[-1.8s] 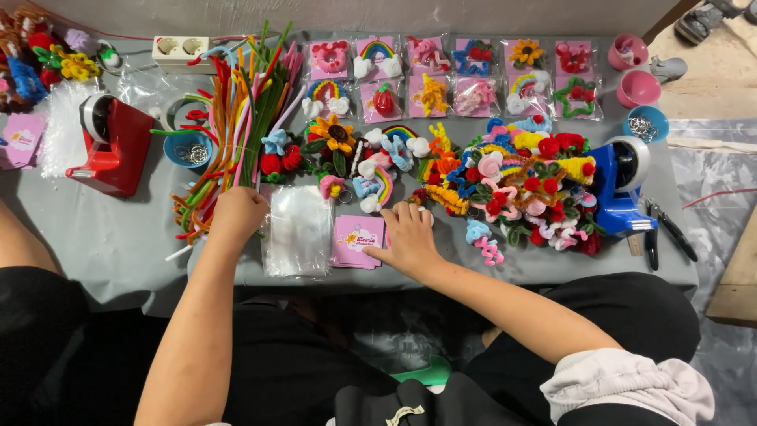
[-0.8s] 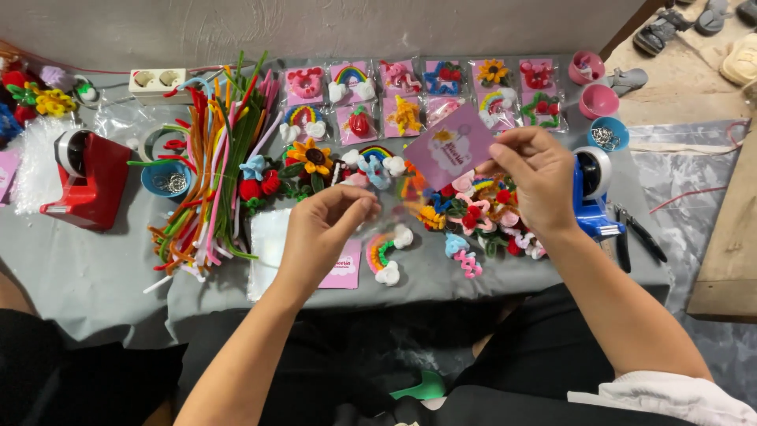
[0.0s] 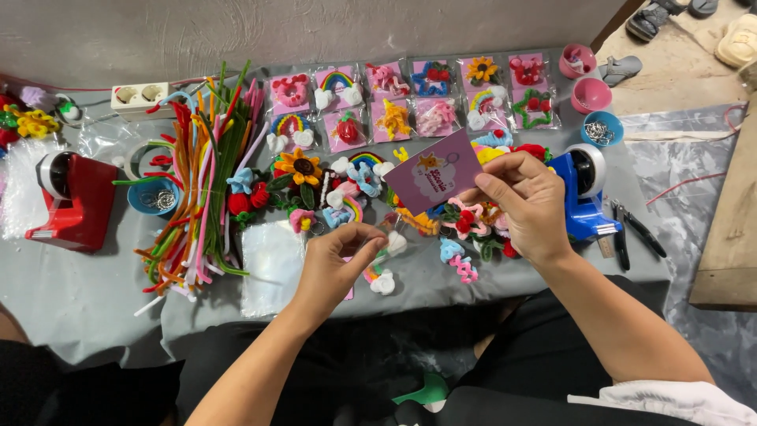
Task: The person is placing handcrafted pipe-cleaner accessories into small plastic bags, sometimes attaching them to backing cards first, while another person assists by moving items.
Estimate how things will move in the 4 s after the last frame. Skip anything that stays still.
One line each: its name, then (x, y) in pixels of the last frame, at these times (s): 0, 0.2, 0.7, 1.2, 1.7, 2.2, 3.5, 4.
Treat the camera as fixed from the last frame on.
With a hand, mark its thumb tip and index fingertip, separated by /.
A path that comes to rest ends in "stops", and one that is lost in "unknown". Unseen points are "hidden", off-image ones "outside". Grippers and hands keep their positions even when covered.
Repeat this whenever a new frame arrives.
pink backing card: (434, 173) (423, 180) (416, 190) (407, 228) (392, 250) (403, 243) (399, 274) (401, 274)
small clear plastic bag: (400, 231) (400, 231) (401, 232) (401, 242) (395, 249) (405, 244) (402, 268) (403, 267)
left hand: (382, 244)/(383, 239) (382, 244)/(383, 240) (381, 245)/(383, 241) (376, 240)/(378, 236) (379, 236)/(383, 237) (390, 257)/(390, 255) (399, 259)/(400, 256) (393, 263)/(396, 260)
right hand: (483, 177)/(488, 170) (472, 183)/(475, 177) (462, 186)/(463, 179) (440, 214)/(437, 205) (419, 242)/(413, 229) (431, 228)/(422, 211) (429, 253)/(414, 244) (431, 256)/(419, 247)

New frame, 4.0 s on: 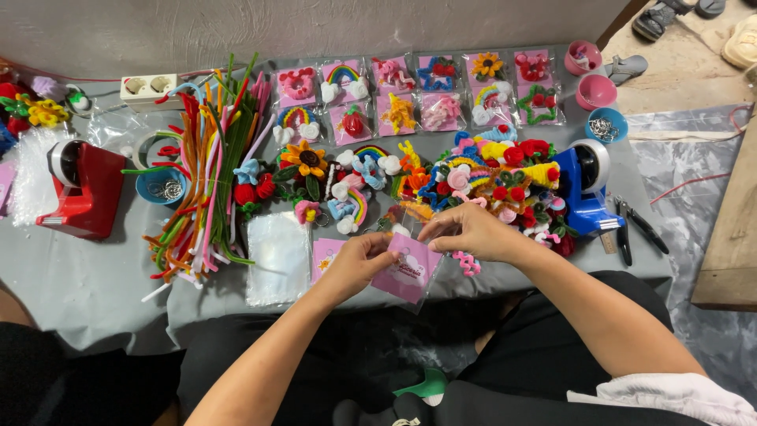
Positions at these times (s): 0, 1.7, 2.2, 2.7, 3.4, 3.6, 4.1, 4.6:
pink backing card: (406, 267) (433, 244) (434, 245) (436, 242) (450, 235) (445, 256) (405, 245) (401, 243)
small clear plastic bag: (407, 262) (435, 238) (436, 239) (438, 236) (453, 232) (447, 249) (403, 245) (400, 244)
right hand: (436, 251)/(424, 242) (456, 231)/(445, 222) (457, 233)/(445, 225) (458, 228)/(445, 221) (479, 221)/(467, 207) (464, 237)/(449, 222) (495, 210)/(481, 195) (492, 262)/(513, 256)

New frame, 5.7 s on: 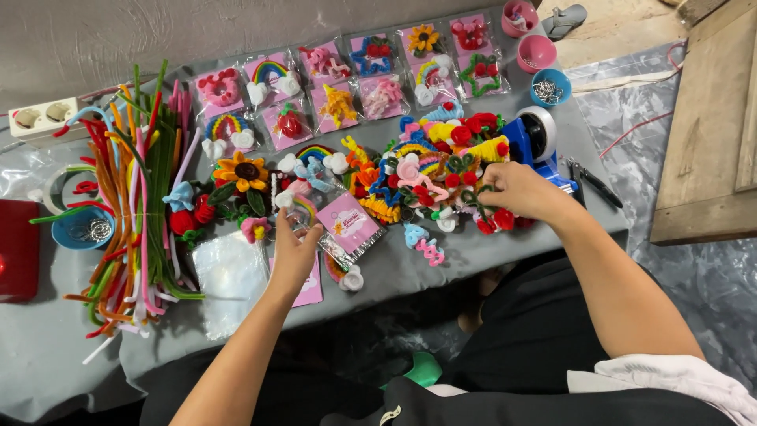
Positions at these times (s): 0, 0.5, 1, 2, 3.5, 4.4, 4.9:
pink backing card: (348, 222) (333, 220) stops
red pipe-cleaner cherry keychain: (493, 209) (488, 188) (403, 214) (381, 240) (369, 215) (360, 237) (353, 242)
left hand: (321, 227)/(285, 209) (325, 228)/(287, 201) (387, 253)/(384, 228) (378, 249)/(378, 238) (353, 231)/(343, 213) (349, 230)/(355, 221) (354, 237)/(352, 228)
right hand: (479, 200)/(491, 199) (486, 167)/(484, 166) (404, 196)/(401, 195) (376, 236)/(378, 235) (372, 220)/(369, 210) (371, 228)/(364, 226) (388, 200)/(379, 197)

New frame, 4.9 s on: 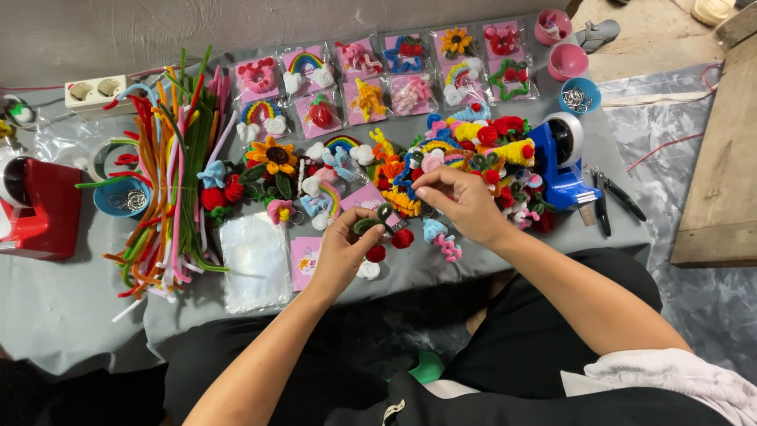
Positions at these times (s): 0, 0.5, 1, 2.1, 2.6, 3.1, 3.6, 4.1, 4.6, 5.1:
red pipe-cleaner cherry keychain: (382, 233) (389, 239) (391, 241) (383, 250) (384, 237) (390, 238) (397, 259) (397, 241) (395, 243) (394, 236)
left hand: (383, 229)/(382, 220) (389, 233)/(387, 226) (389, 234)/(387, 228) (387, 242)/(383, 249) (391, 242)/(386, 229) (402, 243)/(395, 235) (393, 234)/(395, 237) (375, 221)/(381, 226) stops
right hand: (420, 196)/(412, 192) (396, 223)/(389, 220) (394, 227)/(389, 222) (408, 228)/(400, 225) (399, 228)/(395, 224) (399, 230)/(397, 228) (408, 225)/(397, 217) (402, 219)/(401, 219) (400, 220)/(403, 219) (394, 222)/(392, 225)

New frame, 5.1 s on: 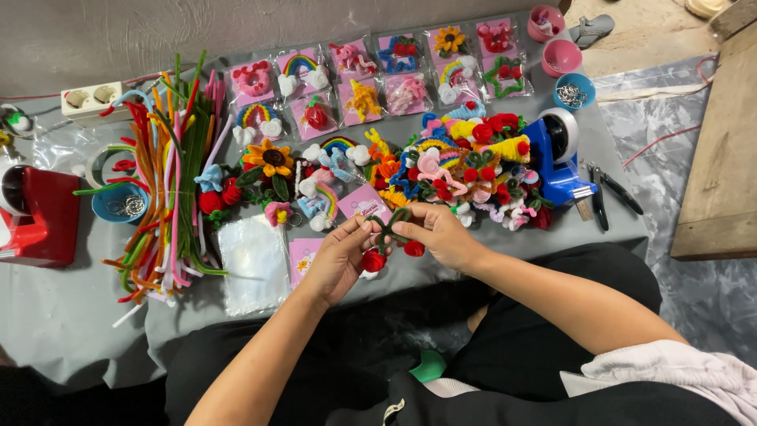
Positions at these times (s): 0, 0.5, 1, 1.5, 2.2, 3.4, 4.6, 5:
red pipe-cleaner cherry keychain: (389, 239) (398, 221) (388, 237) (385, 237) (388, 242) (400, 207) (403, 233) (405, 229)
left hand: (368, 221)/(374, 227) (385, 243)/(389, 229) (387, 243)/(388, 228) (390, 245)/(390, 232) (386, 242)/(383, 230) (348, 227)/(350, 225) (360, 208)/(354, 202) (360, 209)/(359, 207)
right hand: (389, 224)/(387, 228) (401, 207)/(398, 202) (388, 234)/(389, 228) (392, 232)/(394, 233) (392, 222)/(399, 229) (407, 197)/(405, 195) (394, 214)/(396, 226) (396, 215)/(396, 224)

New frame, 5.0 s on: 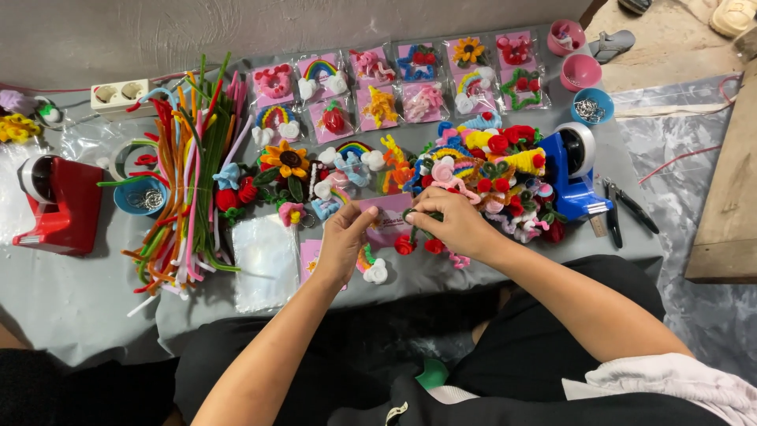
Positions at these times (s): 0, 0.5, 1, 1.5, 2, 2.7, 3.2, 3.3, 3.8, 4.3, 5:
pink backing card: (384, 220) (384, 220) (390, 237) (383, 246) (382, 244) (380, 244) (394, 226) (395, 227) (394, 224) (399, 228) (398, 231)
small clear plastic bag: (383, 214) (384, 214) (390, 230) (385, 237) (385, 235) (384, 234) (396, 216) (398, 217) (399, 215) (402, 220) (401, 224)
red pipe-cleaner cherry keychain: (419, 233) (416, 234) (423, 227) (426, 218) (420, 228) (422, 233) (433, 223) (433, 231) (455, 229) (469, 191) (418, 210)
left hand: (375, 212)/(374, 210) (374, 212)/(377, 210) (387, 222)/(384, 222) (397, 231)/(394, 227) (401, 232)/(398, 228) (405, 236)/(401, 232) (388, 237)/(382, 241) (386, 235)/(379, 241) (374, 233)/(377, 235) (378, 238)/(385, 235) (386, 238)/(386, 238)
right hand: (411, 219)/(411, 228) (408, 218)/(411, 227) (419, 208)/(416, 218) (425, 203)/(421, 210) (417, 216)/(412, 218) (416, 224)/(411, 224) (429, 206)/(426, 213) (427, 216)/(422, 222) (463, 210)/(456, 218) (479, 163)/(471, 169) (434, 199)/(423, 194)

